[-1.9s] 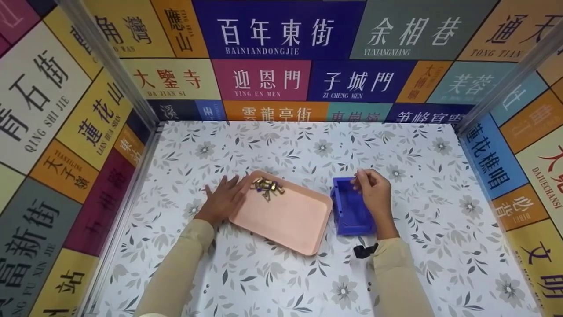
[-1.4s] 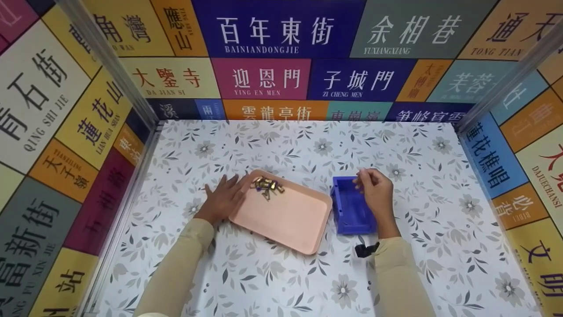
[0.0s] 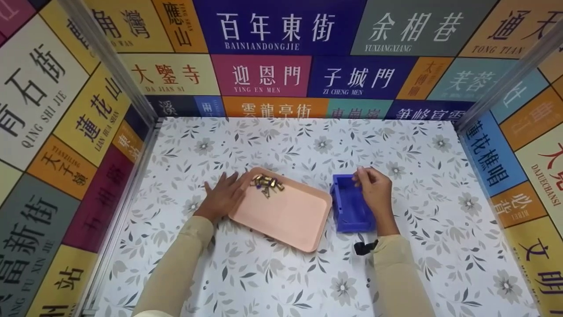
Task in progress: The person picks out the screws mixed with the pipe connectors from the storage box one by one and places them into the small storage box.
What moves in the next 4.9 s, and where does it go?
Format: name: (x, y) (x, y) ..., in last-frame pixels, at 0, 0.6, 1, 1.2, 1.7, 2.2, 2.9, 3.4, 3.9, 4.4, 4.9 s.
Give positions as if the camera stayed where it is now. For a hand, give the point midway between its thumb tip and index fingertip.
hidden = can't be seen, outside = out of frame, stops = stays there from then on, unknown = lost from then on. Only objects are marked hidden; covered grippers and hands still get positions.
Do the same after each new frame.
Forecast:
right hand: (362, 167) (346, 165) (328, 163) (321, 163) (299, 166) (285, 169) (273, 173) (269, 177) (266, 182) (266, 185) (267, 188)

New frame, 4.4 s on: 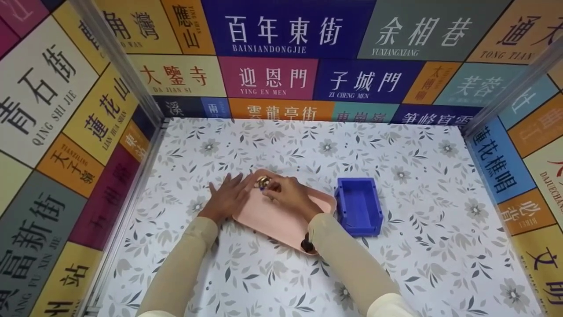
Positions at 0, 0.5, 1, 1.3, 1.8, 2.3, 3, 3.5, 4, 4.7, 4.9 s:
small brass screw: hidden hidden hidden hidden hidden hidden (269, 196) (270, 196) (272, 188) (283, 181) (289, 180)
right hand: (270, 187) (271, 190) (270, 191) (270, 190) (274, 189) (273, 189) (274, 186) (274, 183) (278, 178) (288, 170) (292, 169)

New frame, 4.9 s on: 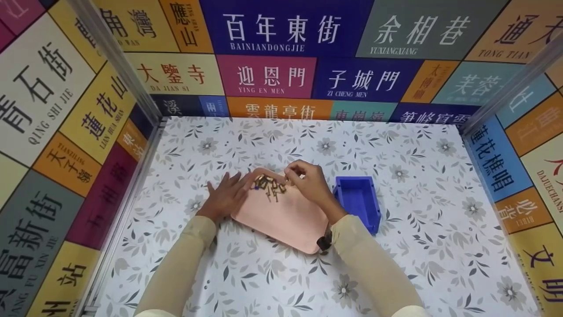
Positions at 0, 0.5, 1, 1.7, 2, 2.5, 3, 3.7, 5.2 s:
small brass screw: (287, 179) (310, 175) (336, 172) (355, 182) (356, 186) stops
right hand: (291, 167) (314, 162) (340, 159) (360, 170) (361, 174) (360, 177) (361, 178) (361, 178) (329, 169)

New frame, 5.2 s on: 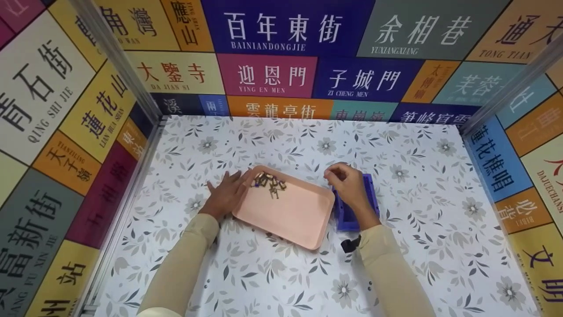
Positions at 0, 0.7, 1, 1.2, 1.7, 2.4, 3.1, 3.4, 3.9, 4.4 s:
right hand: (330, 168) (294, 175) (288, 176) (285, 177) (279, 182) (277, 188) stops

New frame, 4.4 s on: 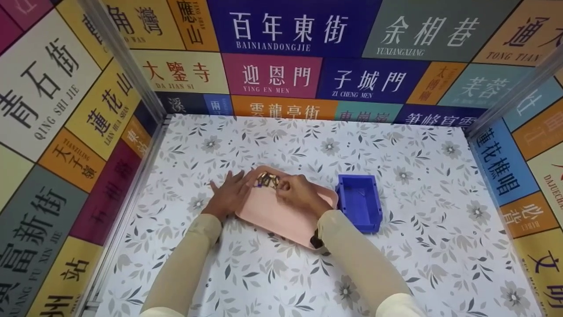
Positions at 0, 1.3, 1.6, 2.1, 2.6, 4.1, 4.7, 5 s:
small brass screw: (278, 193) (306, 181) (318, 180) (340, 180) (357, 184) (359, 187) hidden hidden
right hand: (284, 187) (313, 178) (325, 176) (347, 176) (362, 179) (364, 181) (343, 178) (329, 177)

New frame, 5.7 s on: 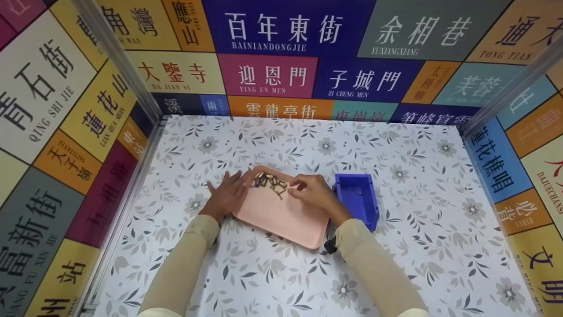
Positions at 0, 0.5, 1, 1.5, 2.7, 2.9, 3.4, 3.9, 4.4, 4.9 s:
small brass screw: (280, 195) (280, 195) (280, 195) (280, 196) (280, 195) (280, 195) (281, 190) (291, 177) (317, 167) (346, 168)
right hand: (296, 184) (287, 185) (282, 186) (284, 190) (288, 191) (289, 189) (288, 184) (299, 170) (323, 159) (352, 160)

